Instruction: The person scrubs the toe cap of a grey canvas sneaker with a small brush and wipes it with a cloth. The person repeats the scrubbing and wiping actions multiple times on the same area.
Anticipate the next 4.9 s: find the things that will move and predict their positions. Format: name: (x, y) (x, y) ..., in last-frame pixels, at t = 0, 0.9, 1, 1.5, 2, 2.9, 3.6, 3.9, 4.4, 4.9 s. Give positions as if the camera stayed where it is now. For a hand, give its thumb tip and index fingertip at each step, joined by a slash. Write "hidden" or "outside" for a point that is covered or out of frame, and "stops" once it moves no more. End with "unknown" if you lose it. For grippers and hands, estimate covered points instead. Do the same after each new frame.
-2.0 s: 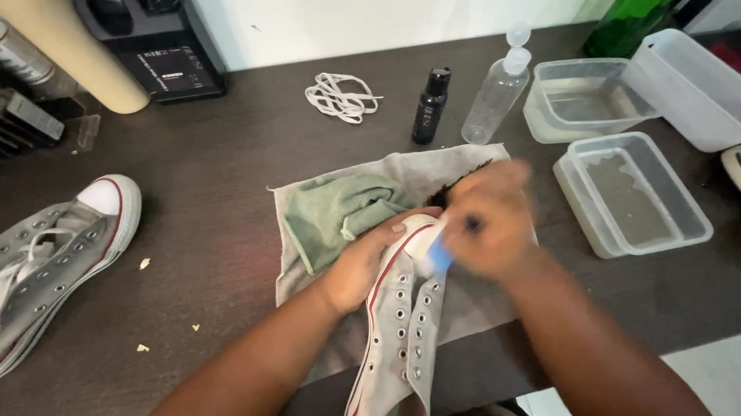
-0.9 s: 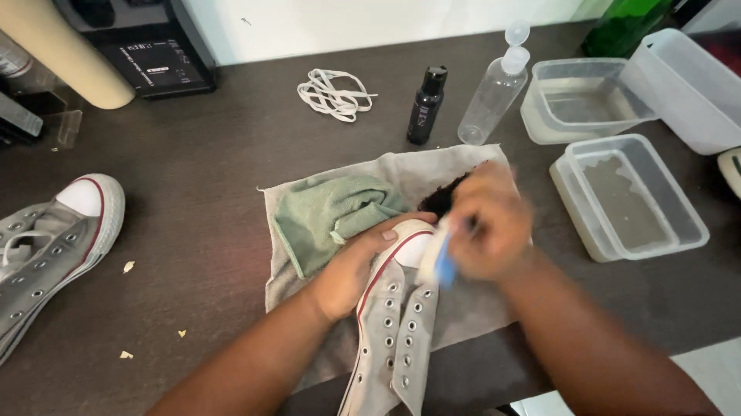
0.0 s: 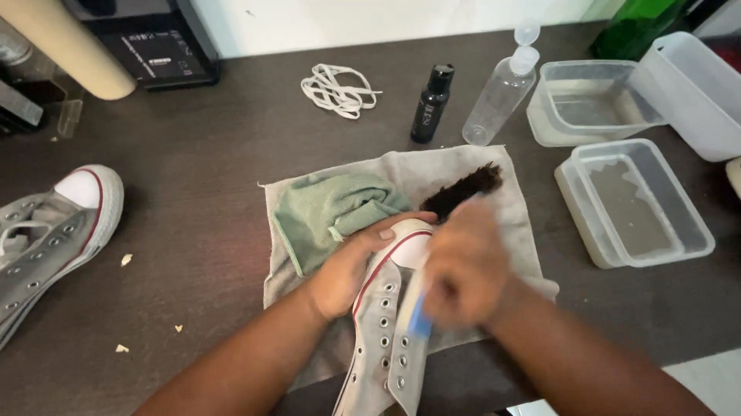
small blue scrub brush: (417, 310) (443, 263) (452, 241) (404, 318) (455, 228) (393, 317) (388, 312) (413, 276) (397, 301) (444, 230)
right hand: (426, 278)/(442, 283) (461, 220)/(466, 228) (470, 204)/(475, 215) (402, 289)/(421, 285) (483, 189)/(488, 203) (397, 281)/(418, 285) (396, 269)/(414, 278) (432, 232)/(442, 242) (408, 256)/(424, 267) (475, 184)/(485, 206)

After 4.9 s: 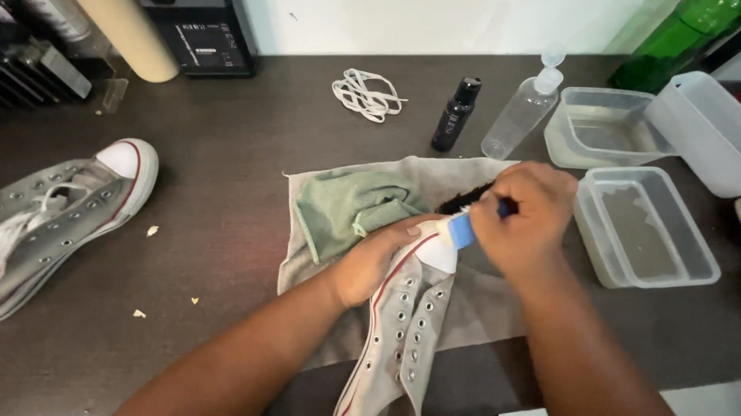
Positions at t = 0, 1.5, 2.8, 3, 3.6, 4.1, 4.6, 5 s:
small blue scrub brush: (460, 229) (442, 247) (469, 244) (428, 301) (445, 277) (458, 269) (448, 284) (425, 308)
right hand: (493, 188)/(501, 209) (463, 206)/(467, 226) (491, 206)/(497, 222) (435, 267)/(449, 273) (463, 242)/(468, 252) (472, 234)/(483, 247) (464, 244)/(479, 261) (433, 268)/(450, 281)

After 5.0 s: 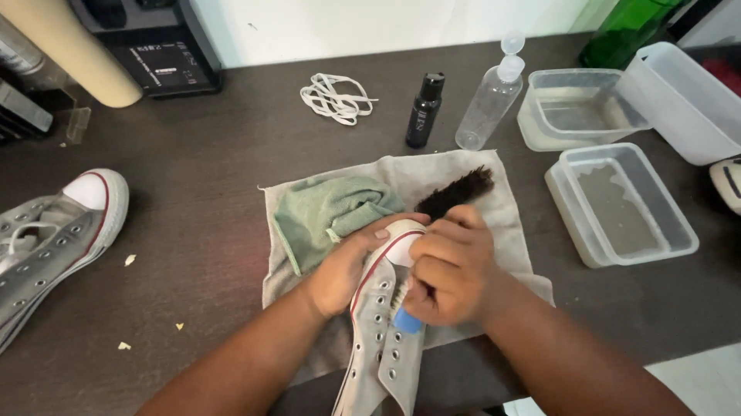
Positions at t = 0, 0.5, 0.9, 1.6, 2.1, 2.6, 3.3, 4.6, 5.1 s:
small blue scrub brush: (405, 312) (449, 241) (444, 242) (441, 247) (390, 306) (437, 243) (428, 236) (400, 299) (449, 234)
right hand: (409, 271)/(428, 281) (468, 203)/(480, 219) (461, 204)/(475, 222) (458, 209)/(471, 222) (398, 261)/(416, 272) (451, 202)/(463, 217) (451, 196)/(466, 215) (410, 265)/(430, 271) (471, 197)/(480, 213)

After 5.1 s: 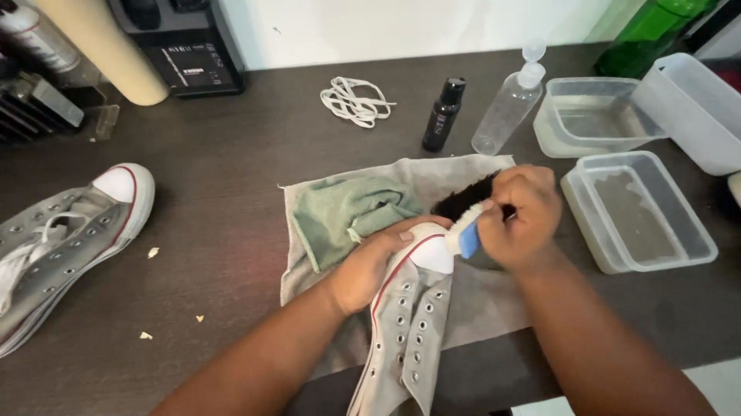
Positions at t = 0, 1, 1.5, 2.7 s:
small blue scrub brush: (465, 233) (457, 250) (437, 260) (491, 227)
right hand: (489, 198)/(497, 213) (476, 219)/(478, 221) (454, 220)/(463, 235) (519, 209)/(519, 211)

